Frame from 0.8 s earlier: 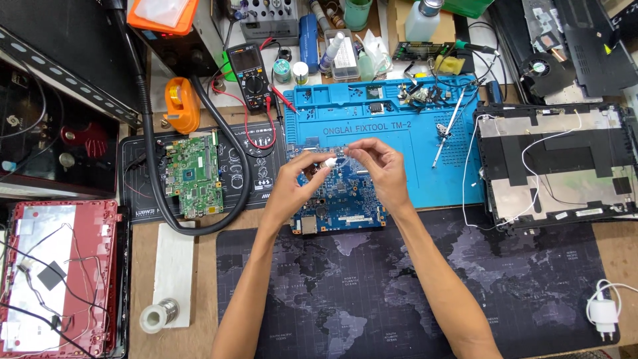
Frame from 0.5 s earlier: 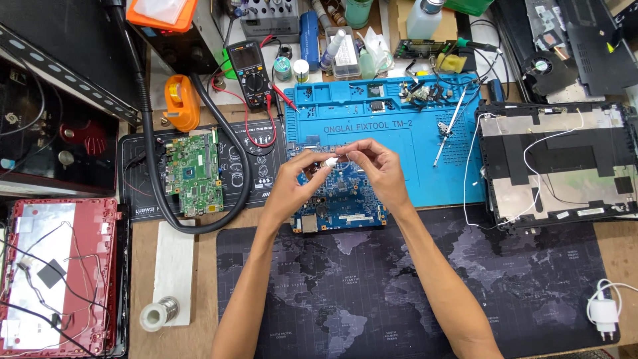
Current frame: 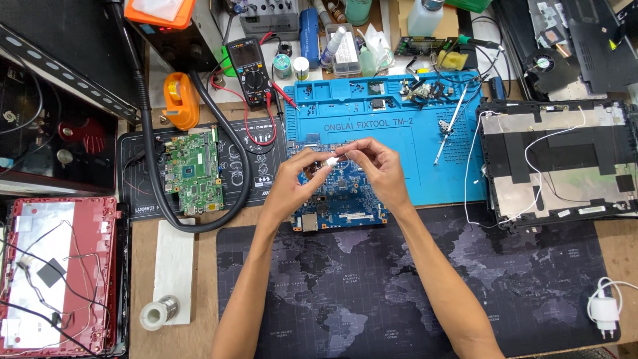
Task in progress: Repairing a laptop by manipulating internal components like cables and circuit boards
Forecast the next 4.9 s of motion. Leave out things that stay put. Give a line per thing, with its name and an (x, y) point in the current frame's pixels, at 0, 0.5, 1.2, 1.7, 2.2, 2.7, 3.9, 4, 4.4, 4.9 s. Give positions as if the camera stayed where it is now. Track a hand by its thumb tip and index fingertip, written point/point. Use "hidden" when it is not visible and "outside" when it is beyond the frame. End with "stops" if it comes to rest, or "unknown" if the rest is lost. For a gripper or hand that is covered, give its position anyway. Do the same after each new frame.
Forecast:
small bottle with white cap: (332, 161) (332, 162) (338, 155) (328, 61) (318, 66) stops
left hand: (331, 168)/(338, 153) (331, 169)/(338, 155) (335, 164)/(325, 137) (280, 139)/(285, 135) (279, 137)/(285, 134) (286, 139)/(290, 137) (287, 140)/(288, 137) (283, 142)/(286, 138) stops
right hand: (348, 151)/(342, 150) (347, 154)/(341, 153) (330, 160)/(330, 152) (318, 61)/(323, 53) (312, 68)/(320, 52) (386, 117)/(391, 133) (314, 69)/(318, 73) (295, 51)/(294, 44) (293, 26)/(281, 9) (334, 43)/(315, 21)

